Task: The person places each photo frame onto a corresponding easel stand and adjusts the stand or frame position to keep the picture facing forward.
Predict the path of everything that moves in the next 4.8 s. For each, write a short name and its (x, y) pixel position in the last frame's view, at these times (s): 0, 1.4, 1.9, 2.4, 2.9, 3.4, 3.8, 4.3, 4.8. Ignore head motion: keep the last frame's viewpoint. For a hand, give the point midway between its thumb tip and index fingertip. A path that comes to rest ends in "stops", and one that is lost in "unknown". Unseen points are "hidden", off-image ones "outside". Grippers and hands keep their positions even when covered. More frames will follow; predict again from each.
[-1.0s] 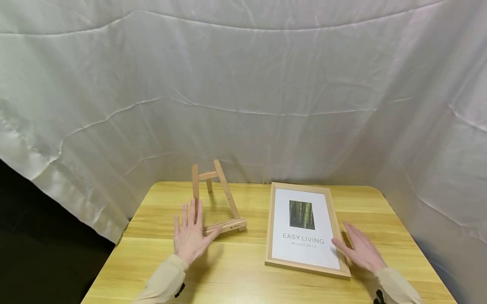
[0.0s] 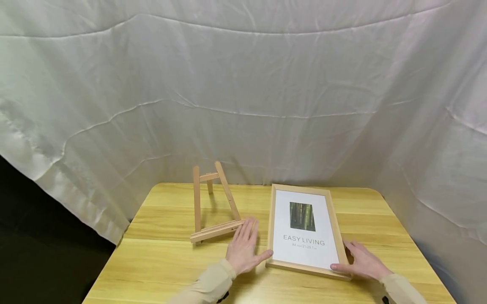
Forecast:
wooden photo frame with forest print: (305, 228) (304, 228) (305, 228) (304, 222) (304, 218) (305, 214) (304, 206) (297, 197) (297, 197)
left hand: (265, 235) (277, 251) (278, 252) (276, 248) (277, 246) (274, 244) (271, 239) (264, 230) (264, 229)
right hand: (340, 252) (339, 258) (340, 258) (336, 253) (336, 250) (338, 250) (338, 245) (330, 234) (331, 233)

